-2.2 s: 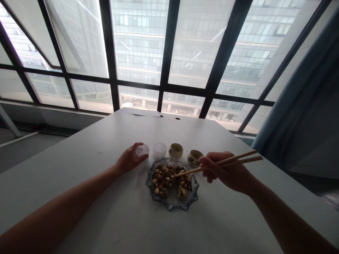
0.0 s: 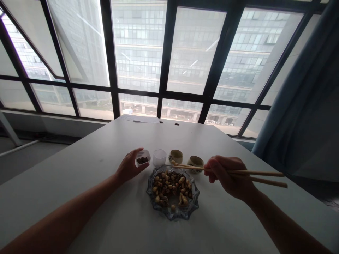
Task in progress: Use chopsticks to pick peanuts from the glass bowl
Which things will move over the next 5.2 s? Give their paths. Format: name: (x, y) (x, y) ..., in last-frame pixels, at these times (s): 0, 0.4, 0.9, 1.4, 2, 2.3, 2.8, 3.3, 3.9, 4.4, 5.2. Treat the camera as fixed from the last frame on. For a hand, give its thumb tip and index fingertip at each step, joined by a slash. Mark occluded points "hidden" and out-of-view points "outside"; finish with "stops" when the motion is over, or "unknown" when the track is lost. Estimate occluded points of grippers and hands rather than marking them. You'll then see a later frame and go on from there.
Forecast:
pair of wooden chopsticks: (225, 173) (224, 164) (228, 167) (228, 170) (232, 169) (254, 159) (250, 155) (248, 155) (212, 171) (211, 171) (217, 185)
ceramic teacup with black characters: (195, 164) (195, 164) (195, 164) (195, 164) (195, 164) (195, 164) (203, 167) (199, 163) (195, 163) stops
pale peanut: (173, 163) (186, 181) (193, 183) (192, 184) (196, 182) (210, 167) hidden hidden hidden hidden hidden
left hand: (147, 164)/(144, 151) (152, 160)/(149, 146) (165, 160)/(173, 145) (174, 163)/(172, 147) (178, 167)/(182, 152) (188, 169)/(184, 151) (199, 177)/(203, 161) (201, 175)/(196, 159) (148, 147)/(147, 148) (145, 159)/(144, 154) (149, 165)/(144, 153)
right hand: (209, 162)/(208, 176) (212, 152)/(211, 169) (211, 161)/(212, 176) (211, 162)/(212, 176) (214, 161)/(215, 174) (234, 148)/(231, 163) (228, 146)/(231, 160) (230, 145)/(228, 161) (196, 164)/(200, 178) (195, 166)/(202, 179) (217, 171)/(212, 183)

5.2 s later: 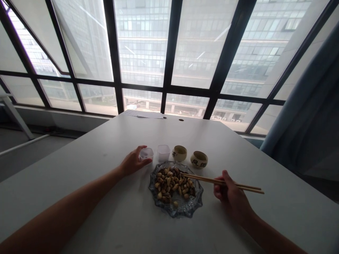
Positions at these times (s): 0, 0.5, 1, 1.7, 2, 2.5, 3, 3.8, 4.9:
pair of wooden chopsticks: (221, 183) (221, 185) (211, 221) (219, 191) (226, 186) (179, 159) (209, 182) (220, 180) (222, 188)
right hand: (222, 168)/(216, 180) (222, 172)/(215, 184) (217, 246)/(203, 225) (221, 177)/(213, 188) (226, 170)/(214, 180) (173, 152)/(174, 163) (196, 173)/(196, 189) (200, 175)/(204, 186) (200, 182)/(208, 198)

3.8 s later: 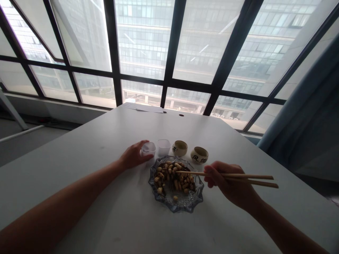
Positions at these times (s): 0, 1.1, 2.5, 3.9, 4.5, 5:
pair of wooden chopsticks: (225, 176) (227, 185) (231, 163) (233, 161) (233, 161) (206, 157)
small translucent plastic cup: (148, 150) (148, 149) (148, 149) hidden (141, 143) (141, 143)
left hand: (152, 155)/(149, 142) (152, 155)/(149, 142) (152, 155)/(149, 142) (164, 150)/(163, 133) (165, 150)/(175, 136) (169, 151)/(174, 134)
right hand: (204, 170)/(207, 182) (204, 178)/(211, 194) (225, 152)/(219, 163) (229, 148)/(221, 159) (229, 149)/(219, 158) (196, 149)/(195, 157)

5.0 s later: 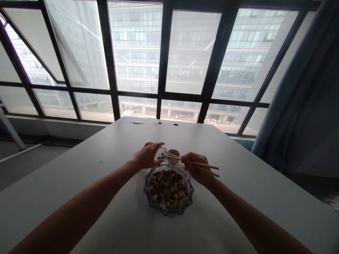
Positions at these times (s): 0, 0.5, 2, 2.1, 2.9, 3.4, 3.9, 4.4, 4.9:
pair of wooden chopsticks: (191, 163) (205, 165) (191, 182) (194, 177) (192, 182) (195, 185) (201, 161) (204, 158) (209, 176)
left hand: (162, 160)/(165, 145) (162, 160)/(163, 147) (146, 160)/(140, 151) stops
right hand: (181, 157)/(182, 164) (198, 154)/(196, 168) (179, 177)/(187, 186) (181, 175)/(188, 183) (178, 178)/(184, 190) (179, 182)/(189, 195) (198, 150)/(199, 161) (203, 146)/(203, 156) (197, 167)/(197, 175)

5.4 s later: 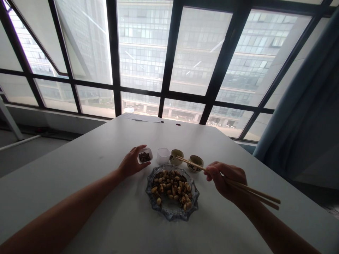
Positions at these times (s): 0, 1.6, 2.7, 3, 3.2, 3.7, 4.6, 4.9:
pair of wooden chopsticks: (222, 178) (205, 178) (230, 178) (222, 186) (223, 186) (221, 186) (229, 161) (228, 160)
right hand: (208, 169)/(207, 179) (188, 173)/(195, 185) (210, 170)/(212, 185) (199, 182)/(213, 196) (200, 182)/(212, 198) (199, 183)/(212, 196) (227, 145)/(222, 159) (227, 146)/(222, 160)

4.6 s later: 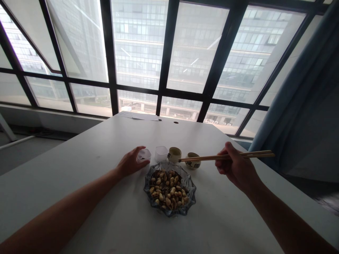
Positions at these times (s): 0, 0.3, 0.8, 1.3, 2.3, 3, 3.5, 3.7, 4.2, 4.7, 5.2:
pair of wooden chopsticks: (226, 157) (225, 157) (239, 179) (237, 183) (235, 181) (231, 177) (206, 174) (192, 166) (198, 168) (197, 166) (204, 179)
small translucent plastic cup: (144, 156) (143, 156) (144, 156) (143, 156) (141, 154) stops
left hand: (148, 161)/(145, 148) (148, 161)/(146, 148) (148, 161)/(146, 148) (148, 161)/(145, 148) (146, 157)/(143, 144) (164, 156)/(162, 143) (164, 156)/(171, 142) (165, 156)/(170, 142) (166, 157)/(170, 143) (166, 158)/(169, 143) (160, 155)/(158, 143)
right hand: (224, 141)/(219, 155) (224, 142)/(219, 156) (220, 167)/(214, 178) (215, 171)/(213, 183) (214, 169)/(213, 181) (212, 167)/(215, 180) (195, 167)/(193, 173) (183, 164)/(185, 167) (188, 164)/(188, 167) (188, 161)/(188, 169) (195, 165)/(198, 184)

